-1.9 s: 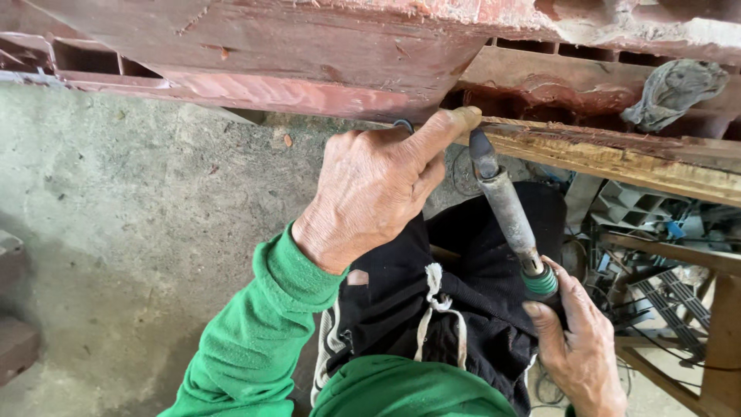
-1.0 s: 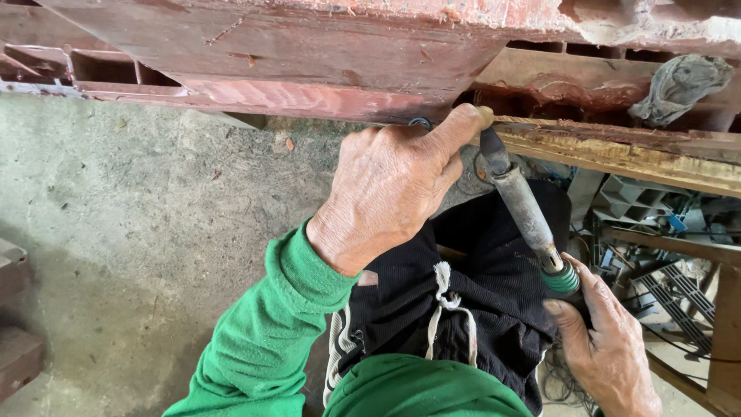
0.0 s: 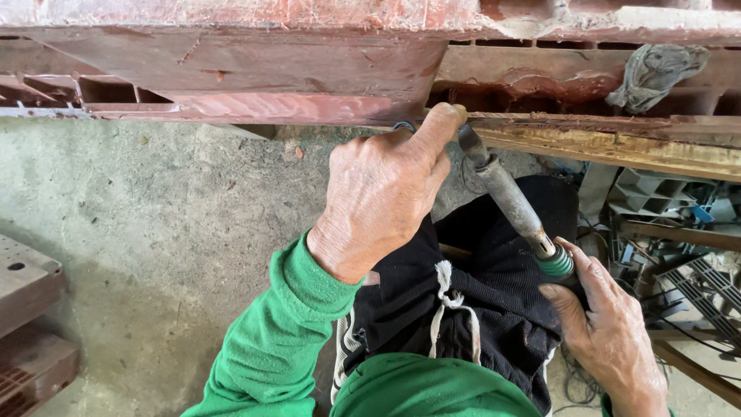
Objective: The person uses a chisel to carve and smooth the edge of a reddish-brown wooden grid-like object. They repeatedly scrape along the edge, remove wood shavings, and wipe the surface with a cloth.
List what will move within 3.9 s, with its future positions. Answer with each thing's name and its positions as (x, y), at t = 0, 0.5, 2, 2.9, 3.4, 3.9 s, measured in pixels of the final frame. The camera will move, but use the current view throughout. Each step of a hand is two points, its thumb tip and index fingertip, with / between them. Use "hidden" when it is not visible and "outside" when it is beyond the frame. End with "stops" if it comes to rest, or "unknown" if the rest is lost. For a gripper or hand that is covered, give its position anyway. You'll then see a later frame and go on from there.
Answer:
left hand: (445, 149)/(456, 109) (444, 149)/(453, 107) (436, 153)/(452, 102) (442, 161)/(468, 96) (442, 165)/(478, 97) (516, 297)/(506, 271)
right hand: (545, 285)/(563, 241) (546, 284)/(564, 240) (538, 288)/(553, 255) (536, 287)/(549, 248) stops

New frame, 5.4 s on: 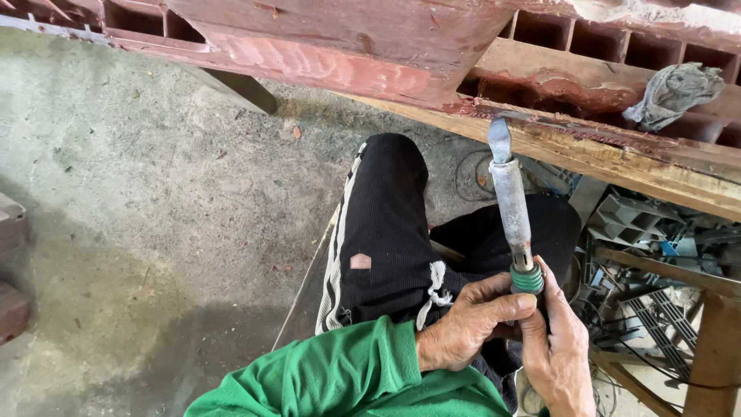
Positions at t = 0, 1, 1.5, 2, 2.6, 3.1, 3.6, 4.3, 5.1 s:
soldering iron with flat chisel tip and green-black handle: (516, 226) (516, 224) (517, 223) (519, 221) (524, 235) (531, 231) (529, 231) (540, 229) (539, 225)
left hand: (523, 298)/(540, 290) (524, 296)/(540, 288) (525, 297)/(541, 287) (528, 297)/(544, 289) (538, 308)/(551, 301) (543, 305)/(556, 294) (550, 313)/(562, 301) (427, 223)/(433, 213) (464, 132)/(480, 73)
right hand: (527, 299)/(541, 260) (528, 297)/(541, 258) (529, 297)/(542, 258) (531, 299)/(543, 260) (540, 309)/(552, 271) (544, 307)/(558, 267) (552, 312)/(568, 274) (554, 306)/(576, 265) (558, 303)/(579, 260)

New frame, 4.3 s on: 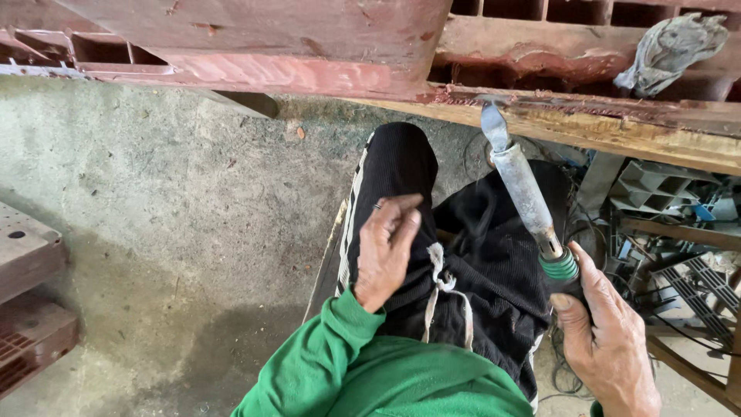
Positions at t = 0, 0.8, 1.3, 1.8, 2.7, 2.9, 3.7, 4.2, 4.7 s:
soldering iron with flat chisel tip and green-black handle: (535, 213) (533, 209) (528, 217) (524, 213) (523, 223) (526, 221) (531, 232) (537, 230) (531, 224)
left hand: (420, 218)/(425, 207) (436, 123)/(440, 62) (421, 126)/(434, 72) (456, 13)/outside (438, 34)/outside (435, 38)/outside (425, 39)/outside (422, 48)/outside (450, 142)/(476, 92)
right hand: (556, 292)/(575, 248) (560, 289)/(579, 242) (551, 298)/(572, 253) (541, 294)/(564, 249) (536, 299)/(561, 256) (539, 297)/(562, 254) (544, 306)/(570, 272) (551, 300)/(571, 263) (545, 295)/(568, 254)

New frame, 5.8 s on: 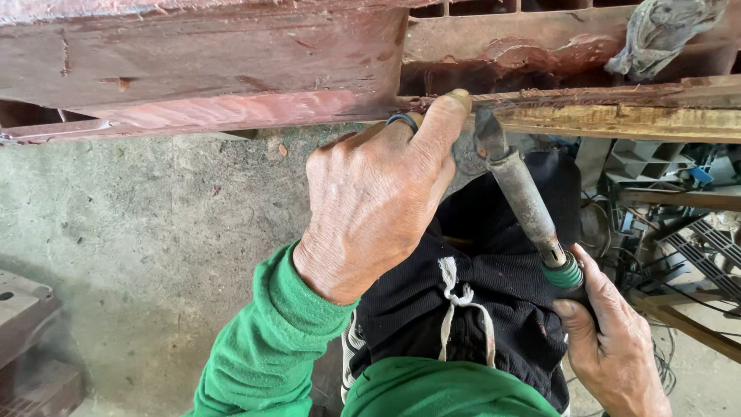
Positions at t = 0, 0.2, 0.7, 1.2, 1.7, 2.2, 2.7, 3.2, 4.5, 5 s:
soldering iron with flat chisel tip and green-black handle: (535, 220) (534, 219) (530, 213) (531, 213) (534, 222) (544, 219) (545, 225) (553, 223) (551, 220) (548, 216)
left hand: (447, 143)/(464, 90) (440, 154)/(450, 105) (557, 309)/(547, 260) (575, 292)/(577, 269) (580, 289)/(585, 273) (587, 292)/(593, 280) (593, 297)/(600, 283) (603, 303)/(611, 295) (597, 295)/(606, 286) (586, 290)/(597, 284)
right hand: (558, 298)/(579, 248) (556, 297)/(575, 248) (560, 286)/(568, 236) (564, 278)/(569, 234) (576, 281)/(576, 240) (575, 284)/(583, 244) (580, 299)/(592, 251) (595, 306)/(606, 253) (588, 294)/(599, 246) (578, 288)/(592, 242)

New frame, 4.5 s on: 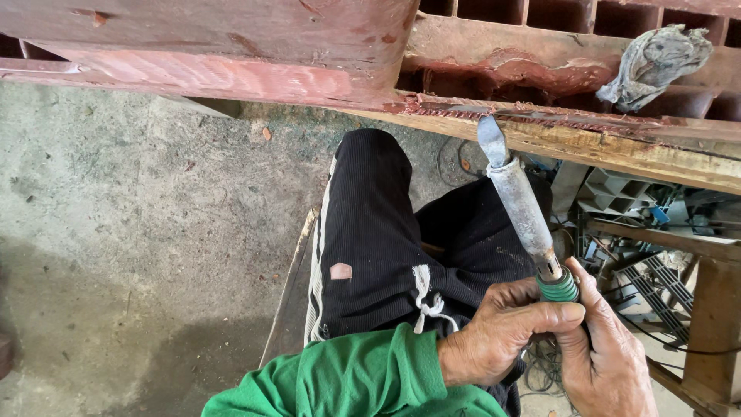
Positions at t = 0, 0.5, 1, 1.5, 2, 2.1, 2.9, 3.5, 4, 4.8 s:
soldering iron with flat chisel tip and green-black handle: (534, 233) (531, 229) (524, 225) (517, 237) (526, 232) (526, 232) (532, 232) (527, 231) stops
left hand: (569, 310)/(579, 303) (560, 304)/(570, 300) (550, 296)/(561, 291) (551, 309)/(558, 298) (558, 307)/(564, 297) (557, 305)/(563, 296) (549, 324)/(562, 298) (443, 166)/(440, 118) (437, 143)/(469, 63) (432, 152)/(461, 60)
right hand: (561, 309)/(576, 263) (551, 302)/(570, 258) (543, 296)/(562, 254) (536, 307)/(556, 265) (542, 306)/(563, 264) (543, 305)/(562, 263) (548, 309)/(565, 260) (540, 310)/(564, 260) (536, 309)/(562, 260) (533, 308)/(559, 259)

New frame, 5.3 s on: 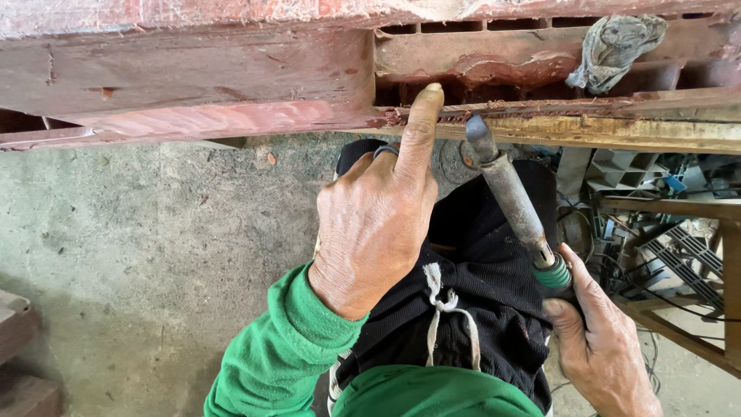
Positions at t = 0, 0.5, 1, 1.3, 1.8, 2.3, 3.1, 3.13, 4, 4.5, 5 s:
soldering iron with flat chisel tip and green-black handle: (527, 225) (528, 223) (526, 221) (521, 216) (545, 233) (542, 230) (538, 235) (538, 236) (538, 232) stops
left hand: (422, 169)/(426, 88) (426, 169)/(428, 86) (431, 179)/(420, 106) (501, 279)/(489, 241) (571, 311)/(573, 289) (567, 304)/(566, 285) (578, 324)/(582, 295) (578, 324)/(582, 296) (582, 319)/(583, 294) stops
right hand: (547, 298)/(567, 246) (550, 298)/(570, 246) (547, 296)/(565, 245) (544, 289)/(562, 244) (572, 296)/(588, 255) (568, 296)/(582, 251) (570, 307)/(580, 259) (570, 307)/(581, 259) (578, 309)/(581, 255) stops

